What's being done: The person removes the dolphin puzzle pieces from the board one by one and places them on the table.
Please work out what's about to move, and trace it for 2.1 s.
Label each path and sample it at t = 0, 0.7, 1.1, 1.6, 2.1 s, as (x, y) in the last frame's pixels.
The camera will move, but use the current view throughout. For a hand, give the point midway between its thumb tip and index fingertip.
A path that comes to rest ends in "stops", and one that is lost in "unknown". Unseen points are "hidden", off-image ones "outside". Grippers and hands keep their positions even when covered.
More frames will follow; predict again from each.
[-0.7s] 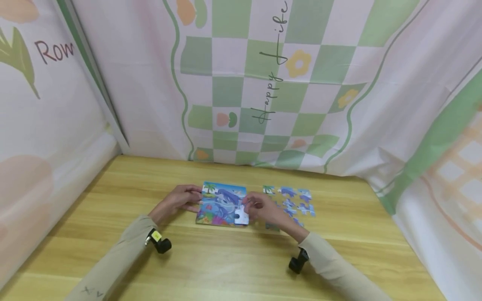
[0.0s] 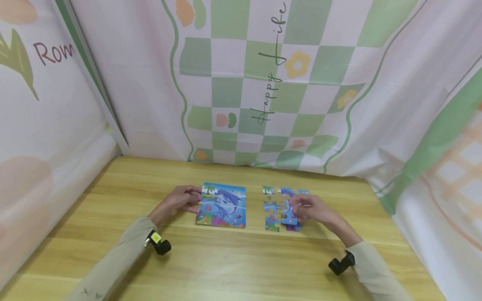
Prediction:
blue dolphin puzzle corner piece: (290, 216) (313, 223) stops
right hand: (301, 208) (324, 215) stops

